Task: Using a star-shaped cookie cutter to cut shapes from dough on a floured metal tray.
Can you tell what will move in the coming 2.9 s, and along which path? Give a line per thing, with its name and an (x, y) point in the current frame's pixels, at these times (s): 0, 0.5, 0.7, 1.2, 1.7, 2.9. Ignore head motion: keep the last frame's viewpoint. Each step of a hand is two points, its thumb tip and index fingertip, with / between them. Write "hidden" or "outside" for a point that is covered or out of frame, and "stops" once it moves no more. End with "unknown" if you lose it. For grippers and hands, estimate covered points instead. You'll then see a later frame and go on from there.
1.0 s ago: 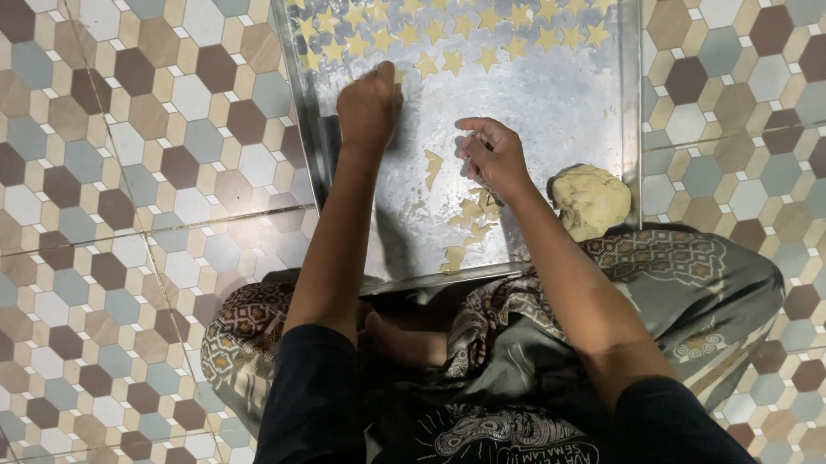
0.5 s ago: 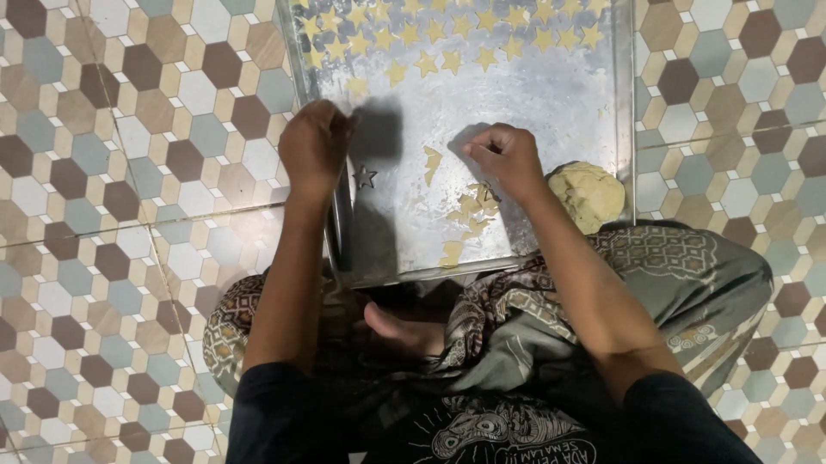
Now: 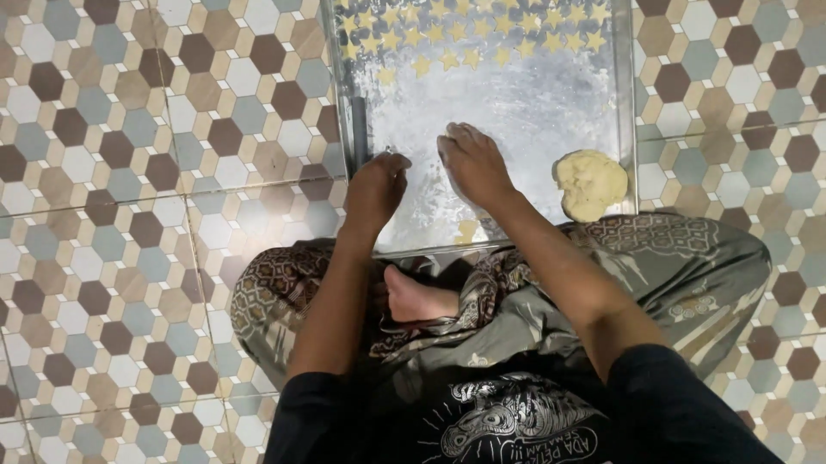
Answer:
dough scraps: (467, 228) (473, 196) (463, 200) (460, 192) (467, 182) (471, 184)
left hand: (399, 175)/(408, 167) (453, 228)/(446, 199) (457, 241)/(458, 197) (457, 216)/(466, 198) (475, 211)/(486, 190) (363, 172)/(366, 171)
right hand: (444, 157)/(439, 139) (499, 213)/(496, 171) (483, 224)/(484, 190) (507, 218)/(497, 205) (504, 215)/(502, 207) (490, 210)/(492, 189)

